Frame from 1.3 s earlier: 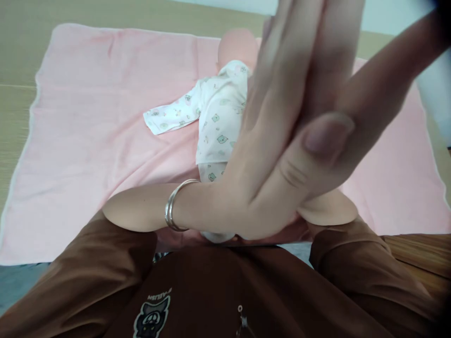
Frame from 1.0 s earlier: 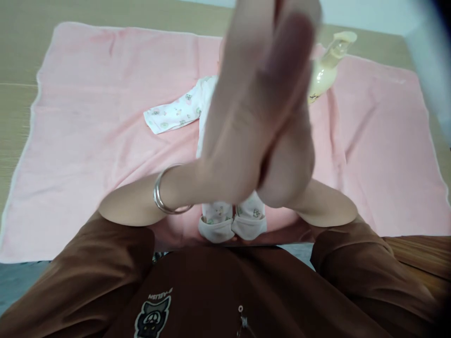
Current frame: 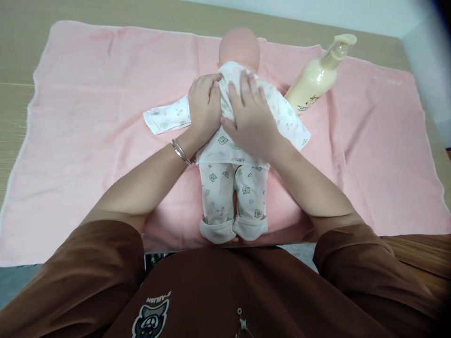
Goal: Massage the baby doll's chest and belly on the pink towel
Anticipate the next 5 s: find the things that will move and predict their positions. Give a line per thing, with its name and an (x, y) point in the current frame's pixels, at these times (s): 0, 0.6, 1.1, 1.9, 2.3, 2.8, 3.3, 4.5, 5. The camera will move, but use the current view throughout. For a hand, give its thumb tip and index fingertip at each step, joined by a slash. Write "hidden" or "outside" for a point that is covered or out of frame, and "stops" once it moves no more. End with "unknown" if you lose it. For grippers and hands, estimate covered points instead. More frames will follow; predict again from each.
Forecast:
left hand: (213, 83)/(224, 80) (212, 93)/(224, 82) (215, 90)/(221, 76) (224, 88)/(228, 78) (234, 102)/(232, 78) (224, 90)/(227, 76) (227, 93)/(232, 100) (231, 93)/(232, 83) (230, 92)/(228, 80)
right hand: (224, 120)/(226, 85) (223, 119)/(230, 87) (235, 107)/(245, 82) (236, 104)/(245, 86) (248, 86)/(252, 85) (237, 107)/(239, 86) (242, 101)/(245, 86) (241, 84)/(249, 96) (241, 85)/(251, 88)

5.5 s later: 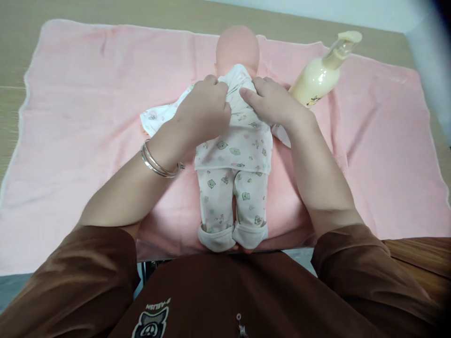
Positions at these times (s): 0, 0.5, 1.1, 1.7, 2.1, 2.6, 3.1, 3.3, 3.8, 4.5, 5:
left hand: (221, 105)/(226, 111) (231, 95)/(235, 94) (228, 91)/(235, 92) (225, 92)/(232, 91) (229, 103)/(236, 107) (229, 93)/(233, 89) (225, 94)/(228, 85) (226, 93)/(229, 86) (229, 93)/(229, 89) (228, 97)/(229, 106) (230, 99)/(235, 94)
right hand: (244, 88)/(249, 94) (243, 83)/(246, 100) (242, 86)/(245, 99) (243, 100)/(243, 103) (243, 90)/(246, 90) (239, 89)/(247, 99) (241, 88)/(250, 90) (239, 87)/(249, 88) (239, 87)/(250, 90) (245, 86)/(249, 91) (239, 89)/(245, 95)

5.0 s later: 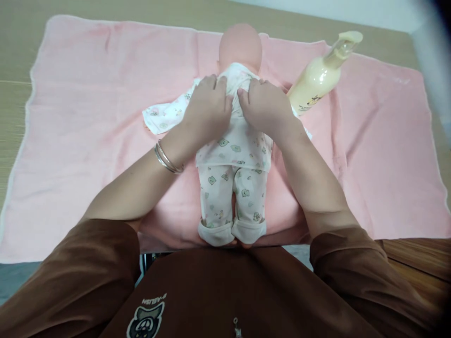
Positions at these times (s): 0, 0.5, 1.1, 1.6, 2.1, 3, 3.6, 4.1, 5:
right hand: (240, 87)/(245, 93) (233, 101)/(244, 82) (244, 81)/(250, 86) (243, 84)/(252, 90) (239, 93)/(244, 90) (238, 85)/(251, 88) (239, 84)/(250, 87) (236, 101)/(243, 94) (247, 87)/(249, 94)

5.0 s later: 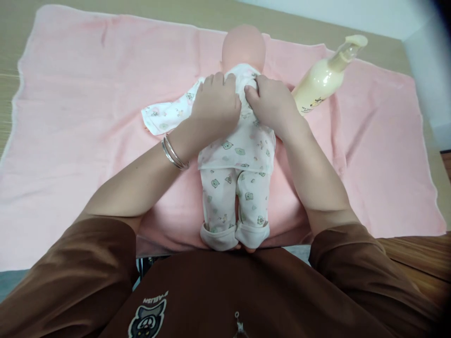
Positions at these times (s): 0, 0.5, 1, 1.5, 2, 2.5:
left hand: (230, 98)/(237, 94) (232, 86)/(239, 96) (236, 103)/(240, 106) (238, 93)/(239, 91) (233, 84)/(232, 88) (230, 82)/(233, 88)
right hand: (251, 87)/(252, 95) (246, 108)/(242, 102) (252, 86)/(254, 93) (248, 82)/(254, 91) (248, 80)/(254, 87) (248, 107)/(234, 94)

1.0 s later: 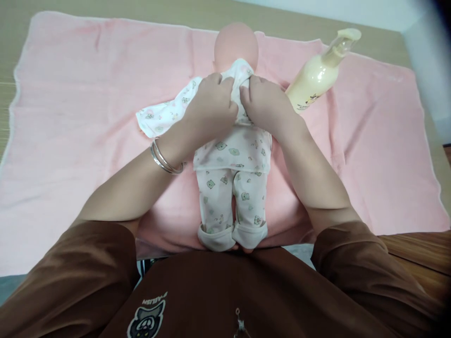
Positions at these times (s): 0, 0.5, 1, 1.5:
left hand: (229, 103)/(234, 106) (231, 92)/(233, 90) (227, 83)/(226, 87) (223, 82)/(227, 88)
right hand: (245, 85)/(248, 92) (241, 81)/(248, 89) (241, 79)/(249, 86) (241, 107)/(227, 94)

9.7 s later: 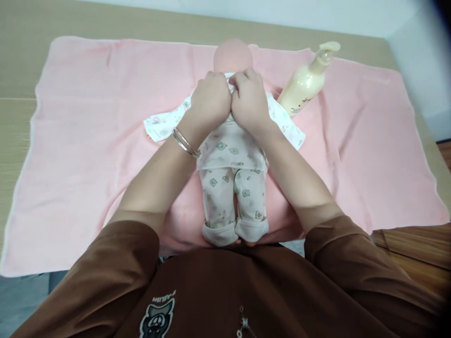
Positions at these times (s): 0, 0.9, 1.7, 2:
left hand: (230, 88)/(230, 90) (218, 96)/(223, 87) stops
right hand: (240, 88)/(229, 87) (233, 106)/(232, 84) (233, 111)/(238, 88) (238, 106)/(229, 91)

